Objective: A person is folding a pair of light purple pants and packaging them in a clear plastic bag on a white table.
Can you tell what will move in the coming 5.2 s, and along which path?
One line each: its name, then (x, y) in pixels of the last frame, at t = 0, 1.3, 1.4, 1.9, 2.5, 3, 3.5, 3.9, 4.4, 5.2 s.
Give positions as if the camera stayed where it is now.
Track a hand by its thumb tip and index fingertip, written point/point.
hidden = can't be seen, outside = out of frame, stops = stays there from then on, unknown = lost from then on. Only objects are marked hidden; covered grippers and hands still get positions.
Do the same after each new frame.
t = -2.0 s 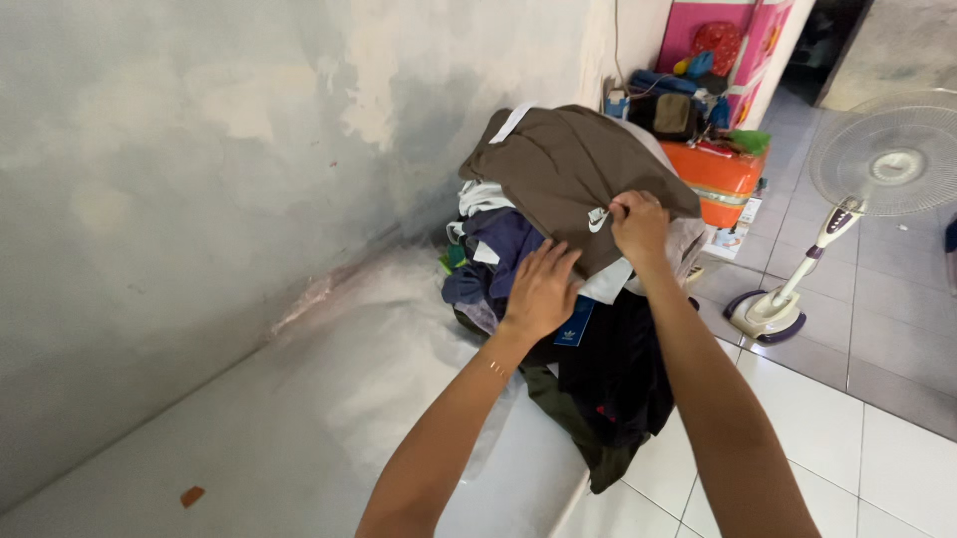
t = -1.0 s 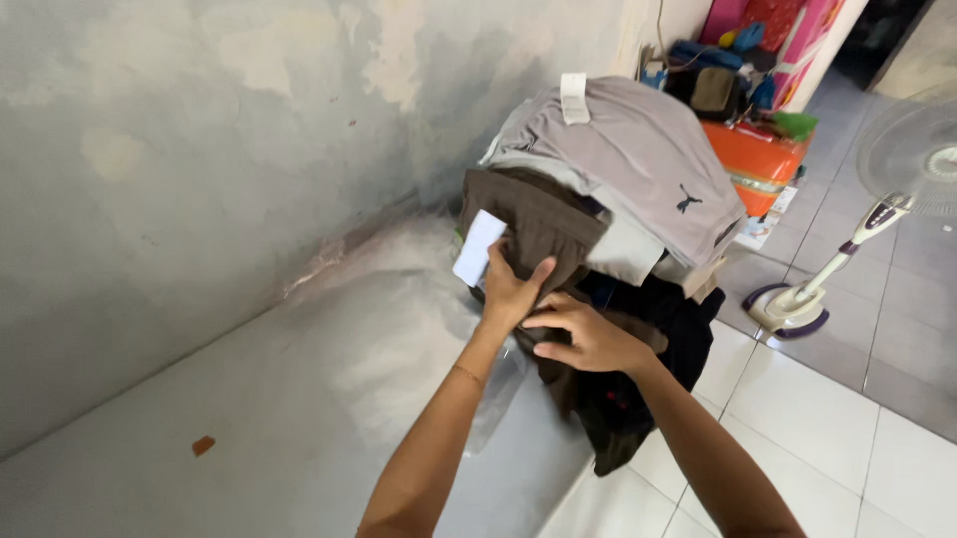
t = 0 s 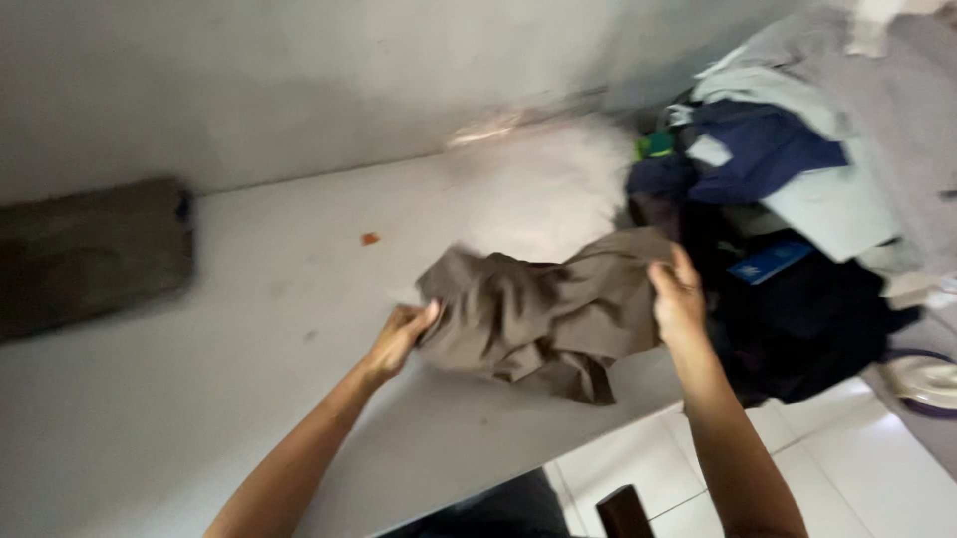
brown shorts: (538, 311) (426, 371) (434, 369) (432, 358) (344, 382) (387, 371) (363, 383) (374, 362) stops
left hand: (444, 307)/(438, 317) (387, 393)/(349, 366) (394, 392)/(350, 372) (375, 420)/(345, 412) (229, 358)/(248, 364) (307, 368)/(306, 350) (123, 363)/(149, 337) (248, 355)/(262, 356) (256, 349)/(258, 329) (244, 301)/(261, 329)
right hand: (648, 255)/(669, 238) (432, 347)/(418, 323) (473, 334)/(452, 314) (483, 287)/(466, 269) (354, 290)/(320, 294) (431, 301)/(439, 295) (459, 293)/(449, 287) (447, 272)/(473, 285) (449, 316)/(464, 300) (424, 260)/(445, 252)

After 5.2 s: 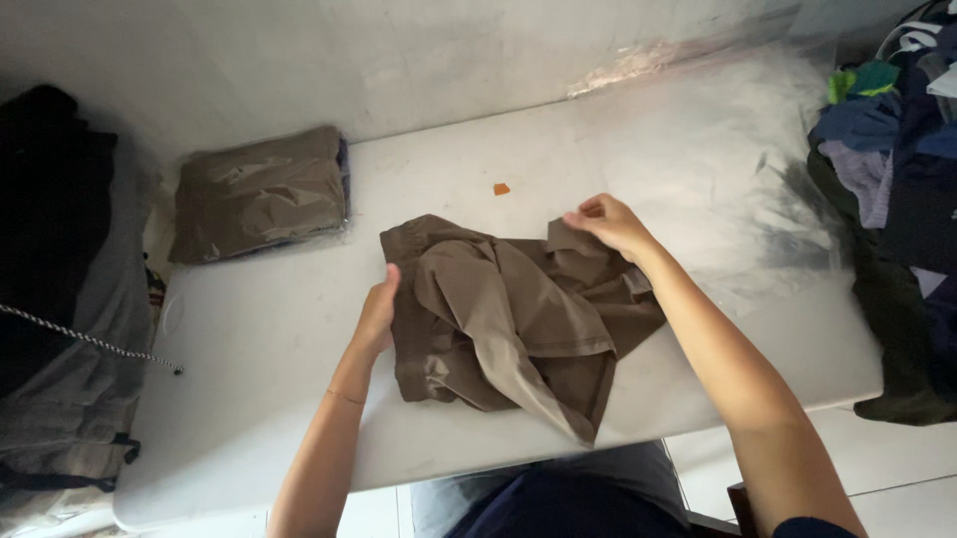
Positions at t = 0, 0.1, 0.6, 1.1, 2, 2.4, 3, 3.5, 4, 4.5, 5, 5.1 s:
left hand: (402, 250)/(408, 275) (395, 257)/(403, 276) (373, 281)/(366, 273) (366, 344)/(351, 330) (417, 311)/(406, 312) (402, 332)/(394, 312) (388, 290)/(378, 263) (369, 277)/(343, 262) (421, 284)/(406, 268) (396, 228)/(373, 242) (369, 245)/(350, 245) (393, 277)/(365, 269)
right hand: (562, 217)/(581, 210) (559, 225)/(584, 216) (604, 207)/(632, 193) (662, 295)/(672, 263) (515, 383)/(517, 339) (529, 340)/(526, 337) (588, 214)/(604, 208) (514, 309)/(528, 254) (611, 227)/(610, 224) (587, 209)/(603, 213) (615, 196)/(636, 191) (611, 234)/(644, 205)

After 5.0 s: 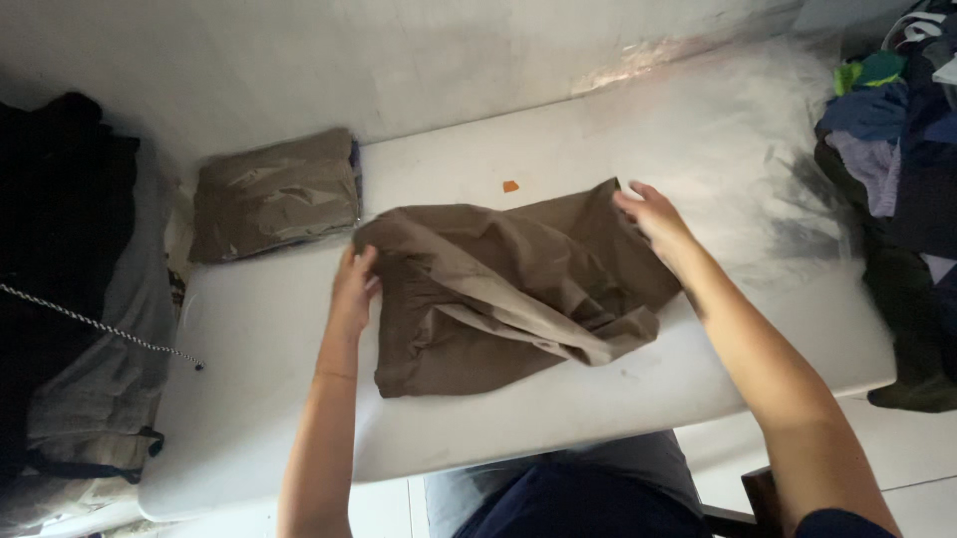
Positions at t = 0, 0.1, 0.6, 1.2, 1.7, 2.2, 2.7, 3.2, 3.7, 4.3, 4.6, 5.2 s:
brown shorts: (516, 291) (516, 291) (514, 293) (516, 293) (520, 289) (517, 293) (533, 300) (526, 302) (516, 311) (511, 311) (508, 309) (522, 308)
left hand: (376, 240)/(357, 241) (400, 271)/(372, 265) (410, 295)/(373, 265) (401, 270)/(391, 266) (401, 277)/(397, 272) (414, 284)/(395, 275) (407, 295)/(399, 287) (399, 285)/(397, 260) (399, 283)/(398, 273) (551, 310)/(544, 295) (644, 359)/(632, 350) (668, 380)/(687, 338)
right hand: (615, 189)/(637, 184) (612, 226)/(644, 197) (611, 363)/(607, 317) (555, 291)/(564, 313) (612, 227)/(626, 231) (599, 281)/(629, 247) (676, 215)/(680, 221) (637, 194)/(640, 185) (580, 279)/(616, 266) (622, 213)/(632, 206) (614, 216)/(622, 203) (612, 223)/(619, 195)

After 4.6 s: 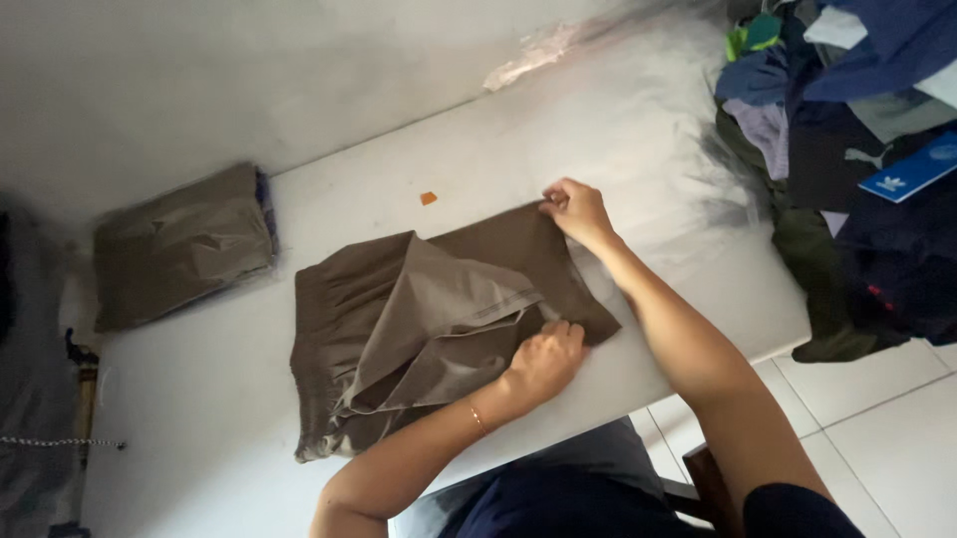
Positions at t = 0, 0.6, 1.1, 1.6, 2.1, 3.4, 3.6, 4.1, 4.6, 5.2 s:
brown shorts: (446, 321) (454, 322) (448, 321) (445, 322) (428, 332) (440, 326) (444, 325) stops
left hand: (585, 350)/(571, 344) (600, 375)/(612, 330) (396, 340)/(374, 304) (318, 292)/(256, 281) (486, 360)/(467, 309) (472, 298)/(470, 299) (472, 297)/(472, 300) (474, 302)/(474, 303) (477, 303)/(475, 303) (474, 295)/(472, 308)
right hand: (539, 209)/(545, 195) (537, 217)/(539, 189) (511, 237)/(514, 230) (521, 241)/(518, 237) (492, 324)/(492, 306) (488, 294)/(513, 291) (485, 290)/(507, 294) (492, 287)/(509, 292) (506, 271)/(519, 277) (508, 276)/(522, 281)

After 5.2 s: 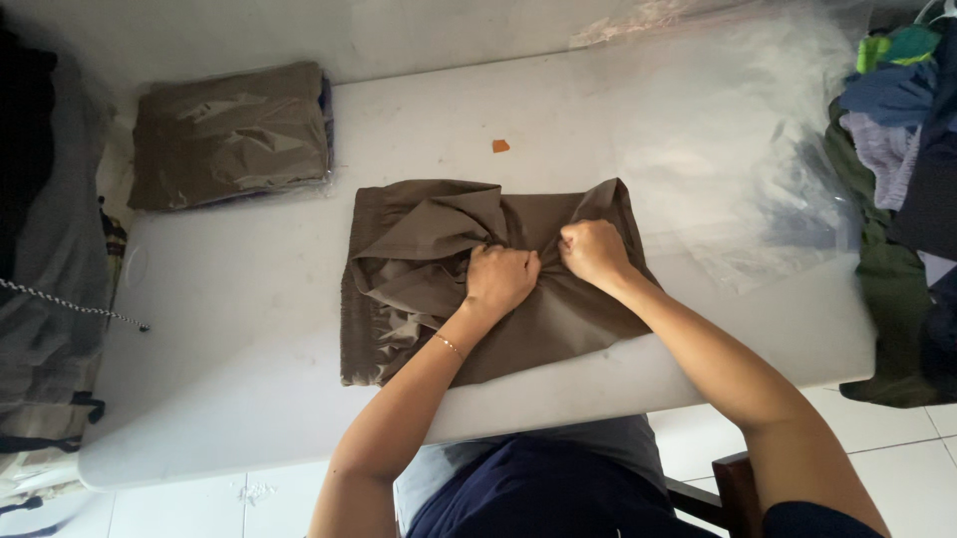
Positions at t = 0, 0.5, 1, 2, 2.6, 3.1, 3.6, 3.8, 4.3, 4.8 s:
left hand: (531, 256)/(524, 269) (530, 258)/(522, 257) (559, 305)/(508, 248) (527, 328)/(519, 327) (532, 367)/(521, 362) (643, 377)/(651, 327) (655, 389)/(661, 351) (556, 291)/(562, 264) (357, 260)/(348, 259) (550, 298)/(555, 277)
right hand: (564, 244)/(578, 252) (569, 255)/(577, 248) (615, 179)/(628, 179) (522, 231)/(528, 223) (524, 224)/(534, 215) (606, 181)/(633, 174) (594, 236)/(603, 209) (573, 284)/(564, 266) (475, 236)/(473, 210) (645, 178)/(644, 181)

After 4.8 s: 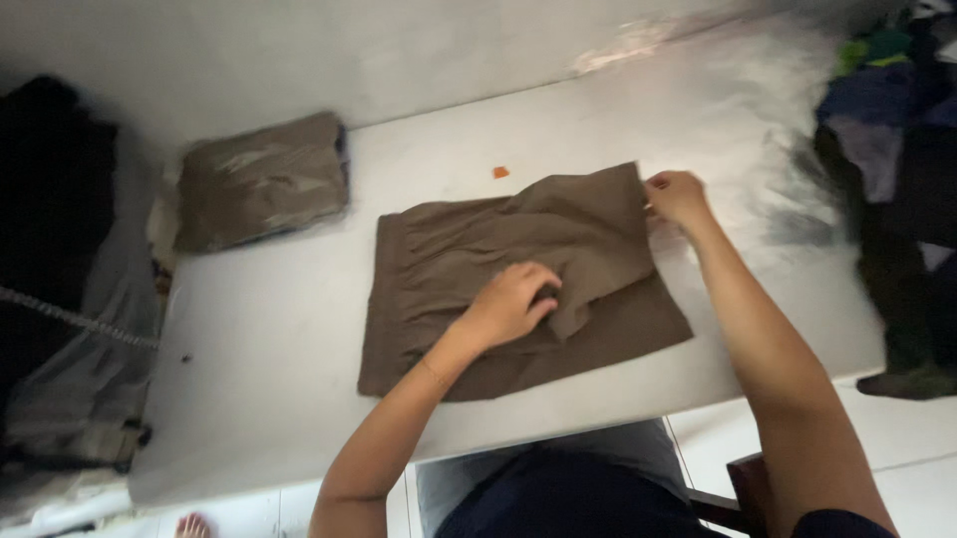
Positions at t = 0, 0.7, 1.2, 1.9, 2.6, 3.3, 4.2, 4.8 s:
brown shorts: (517, 284) (524, 291) (524, 284) (525, 281) (520, 280) (525, 292) (518, 305) (523, 304)
left hand: (552, 303)/(556, 284) (672, 185)/(611, 161) (607, 149)/(607, 147) (537, 217)/(527, 204) (344, 311)/(349, 300) (390, 392)/(395, 364) (377, 262)/(378, 254) (380, 255)/(357, 240)
right hand: (640, 188)/(641, 191) (632, 259)/(620, 193) (658, 282)/(671, 283) (666, 318)/(681, 301) (694, 269)/(700, 261) (684, 348)/(677, 335) (629, 208)/(648, 205) (619, 198)/(636, 198)

